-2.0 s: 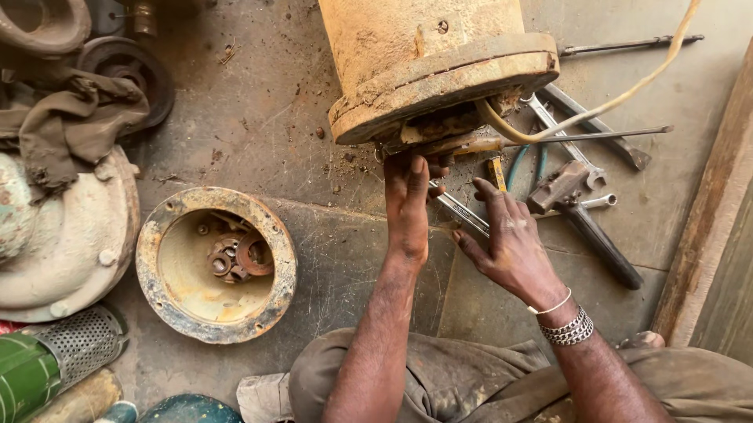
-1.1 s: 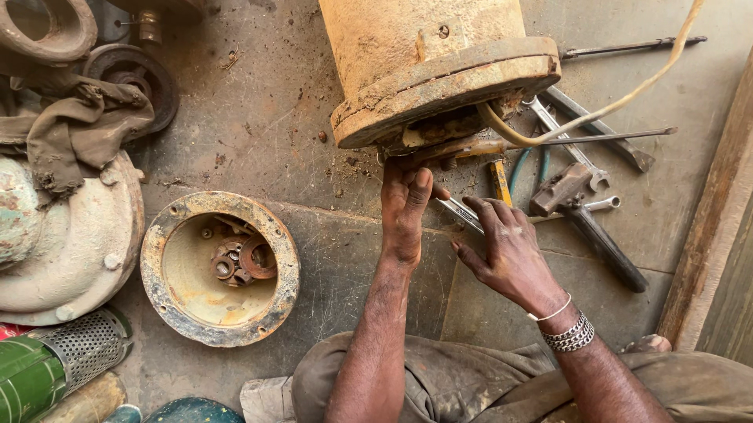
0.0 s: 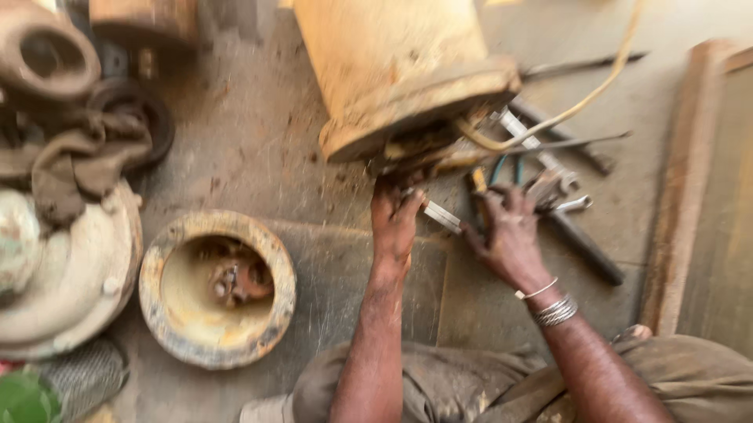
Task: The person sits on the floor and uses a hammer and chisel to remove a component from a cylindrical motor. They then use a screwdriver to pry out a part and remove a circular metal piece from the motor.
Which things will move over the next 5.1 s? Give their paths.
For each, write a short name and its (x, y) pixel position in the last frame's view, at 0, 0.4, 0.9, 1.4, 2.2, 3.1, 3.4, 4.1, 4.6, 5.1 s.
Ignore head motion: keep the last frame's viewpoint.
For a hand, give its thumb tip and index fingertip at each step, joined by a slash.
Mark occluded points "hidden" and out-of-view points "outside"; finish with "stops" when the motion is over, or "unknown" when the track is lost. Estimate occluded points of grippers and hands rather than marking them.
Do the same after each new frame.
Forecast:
yellow-handled chisel: (479, 182) (479, 182) (491, 190) (469, 204) (473, 24) (487, 20) (488, 21) (481, 20) (472, 18) (462, 15)
dark-handled hammer: (567, 223) (567, 223) (567, 223) (567, 223) (547, 174) outside outside outside (740, 24) outside
rusty circular metal piece: (421, 163) (464, 150) (474, 139) (474, 139) hidden hidden hidden hidden hidden hidden
left hand: (425, 193)/(420, 177) (446, 178)/(443, 168) (465, 189)/(454, 193) (502, 182)/(502, 189) (523, 69)/(530, 36) (527, 68)/(549, 27) (523, 73)/(532, 41) (520, 71)/(531, 3) (516, 71)/(519, 32) (504, 63)/outside
right hand: (475, 233)/(490, 195) (484, 238)/(494, 190) (502, 210)/(499, 186) (543, 181)/(549, 159) (546, 192)/(569, 171) (741, 24)/outside (727, 17)/outside outside (651, 43)/outside (653, 52)/outside

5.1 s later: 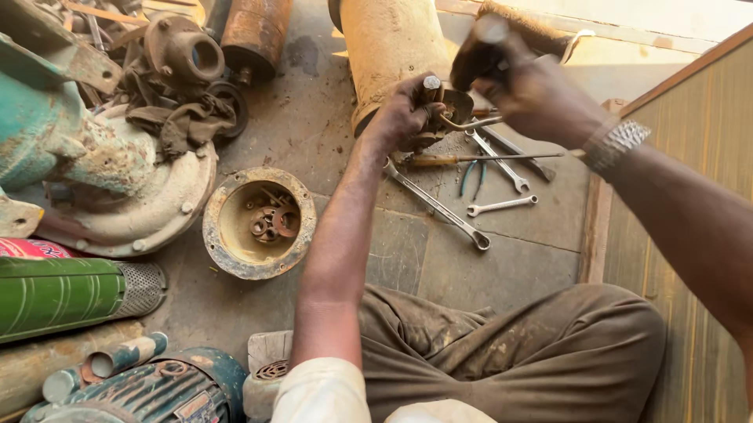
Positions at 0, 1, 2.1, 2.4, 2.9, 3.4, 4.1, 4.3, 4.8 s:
yellow-handled chisel: (431, 89) (434, 97) (432, 91) (423, 96) (419, 99) (404, 102) (350, 191) (367, 218) (397, 226)
dark-handled hammer: (485, 61) (468, 61) (513, 117) (515, 187) (517, 175) (473, 122) (515, 173) (500, 163) (487, 189)
left hand: (439, 107)/(440, 75) (448, 114)/(453, 95) (445, 111)/(446, 93) (437, 110)/(427, 95) (432, 100)/(413, 73) (415, 87)/(418, 65) (323, 206)/(331, 195) (336, 188)/(338, 190) (399, 170)/(399, 174)
right hand: (479, 91)/(482, 63) (467, 86)/(478, 63) (497, 128)/(496, 107) (502, 181)/(501, 184) (499, 173)/(495, 171) (465, 124)/(460, 137) (495, 181)/(497, 177) (483, 192)/(497, 174) (491, 212)/(484, 184)

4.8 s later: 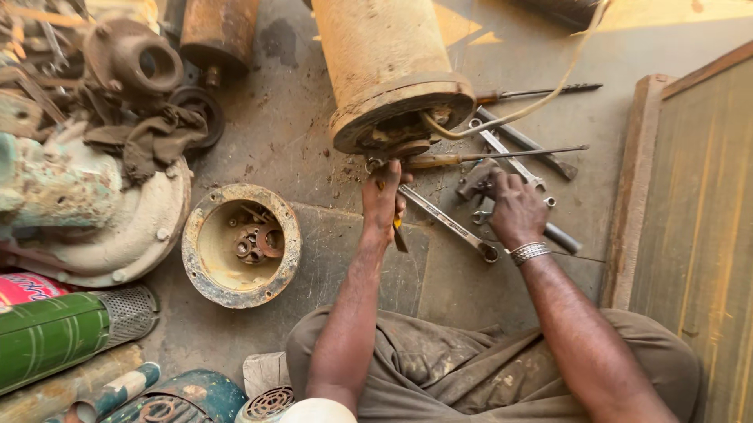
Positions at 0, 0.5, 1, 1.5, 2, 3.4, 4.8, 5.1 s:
yellow-handled chisel: (398, 226) (397, 176) (395, 224) (422, 221) (397, 212) (467, 105) (463, 92) (463, 93)
dark-handled hammer: (494, 190) (472, 186) (472, 186) (472, 186) (472, 186) (488, 181) (550, 86) (602, 65)
pale yellow motor cable: (553, 94) (553, 94) (553, 94) (553, 94) (528, 95) (498, 38) stops
left hand: (396, 165)/(398, 166) (417, 156)/(408, 185) (407, 161)/(401, 164) (400, 175)/(412, 179) (399, 162)/(393, 164) (473, 122)/(482, 107) (473, 115)/(479, 99) (470, 113)/(474, 99)
right hand: (503, 202)/(496, 171) (448, 153)/(425, 167) (423, 156)/(410, 167) (397, 183)/(459, 153) (535, 107)/(529, 95) (488, 186)/(494, 173) (534, 78)/(518, 79) (535, 73)/(528, 77)

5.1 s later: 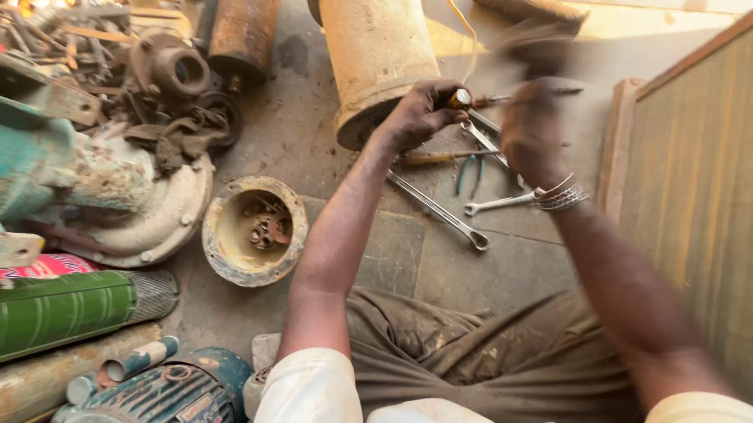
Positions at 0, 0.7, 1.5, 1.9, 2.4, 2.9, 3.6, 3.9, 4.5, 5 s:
yellow-handled chisel: (456, 100) (457, 97) (453, 96) (453, 99) (455, 96) (455, 96) (331, 170) (365, 175) (408, 208) (380, 172)
dark-handled hammer: (537, 61) (503, 95) (501, 126) (586, 137) (510, 172) (508, 118) (530, 165) (496, 173) (501, 199) (482, 196)
left hand: (463, 117)/(467, 105) (469, 110)/(470, 101) (458, 116)/(470, 93) (461, 118)/(472, 94) (457, 116)/(470, 90) (459, 113)/(466, 91) (309, 154)/(301, 160) (344, 160)/(333, 162) (402, 158)/(415, 165) (405, 158)/(392, 166)
right hand: (512, 78)/(509, 82) (506, 89)/(501, 104) (473, 144)/(473, 147) (539, 136)/(521, 148) (508, 158)/(493, 153) (484, 125)/(493, 115) (506, 165)/(511, 176) (484, 187)/(495, 184) (499, 208)/(509, 192) (437, 144)/(402, 148)

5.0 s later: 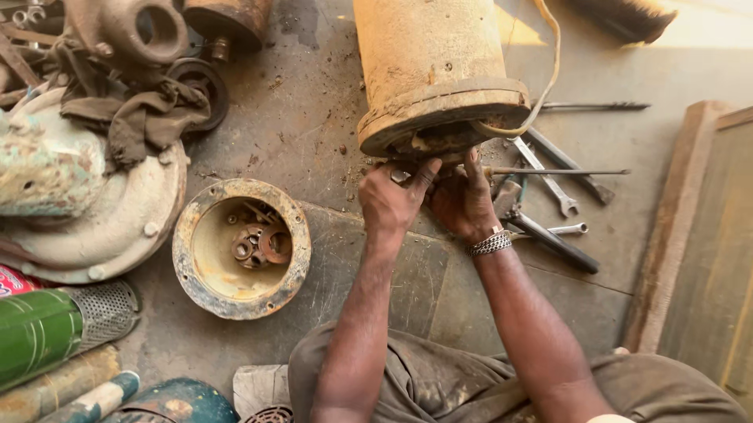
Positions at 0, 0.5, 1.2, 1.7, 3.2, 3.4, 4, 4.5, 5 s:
yellow-handled chisel: (399, 176) (394, 190) (416, 222) hidden (429, 151) (502, 92) (509, 119) (504, 110) (506, 111)
dark-handled hammer: (527, 223) (527, 223) (527, 223) (527, 223) (512, 200) (506, 198) (572, 159) (649, 127) (741, 134)
left hand: (434, 165)/(410, 168) (426, 177)/(398, 190) (412, 171)/(427, 191) (420, 167)/(400, 193) (446, 162)/(448, 144) (517, 112)/(526, 87) (508, 141)/(533, 119) (501, 134)/(523, 107) (505, 133)/(525, 109)
right hand: (476, 152)/(426, 147) (452, 166)/(422, 160) (421, 177)/(454, 163) (460, 161)/(426, 168) (530, 228)/(531, 202) (519, 203)/(516, 192) (561, 172)/(552, 176) (620, 134)/(588, 137) (665, 137)/(623, 128)

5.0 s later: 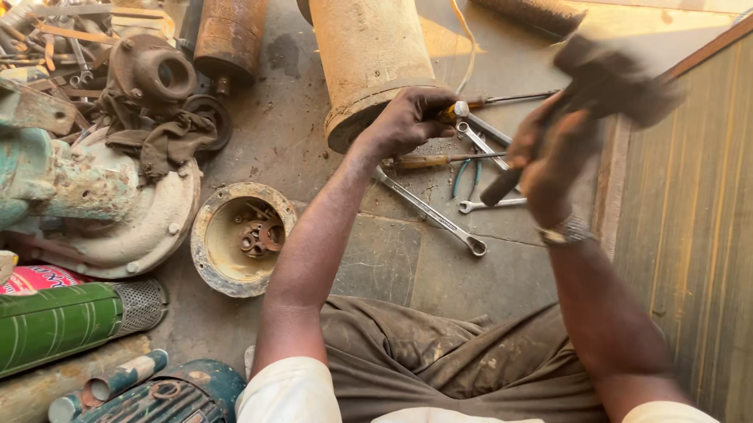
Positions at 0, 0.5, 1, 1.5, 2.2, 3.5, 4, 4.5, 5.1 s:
yellow-handled chisel: (452, 112) (445, 111) (439, 106) (439, 108) (437, 99) (410, 107) (364, 139) (358, 173) (382, 174)
dark-handled hammer: (588, 100) (503, 107) (528, 94) (488, 96) (510, 90) (506, 120) (505, 125) (477, 172) (503, 195)
rusty circular metal piece: hidden hidden hidden hidden hidden hidden (397, 148) (397, 148) (413, 156)
left hand: (454, 130)/(466, 108) (450, 128)/(461, 109) (447, 128)/(455, 102) (443, 126)/(443, 109) (442, 117)/(446, 99) (420, 121)/(425, 108) (357, 129)/(345, 125) (380, 166)/(377, 162) (405, 160)/(401, 178)
right hand: (554, 112)/(528, 110) (498, 119)/(494, 131) (515, 109)/(500, 116) (493, 94)/(485, 101) (489, 100)/(480, 107) (522, 114)/(486, 130) (492, 131)/(491, 142) (485, 183)/(486, 162) (438, 149)/(413, 165)

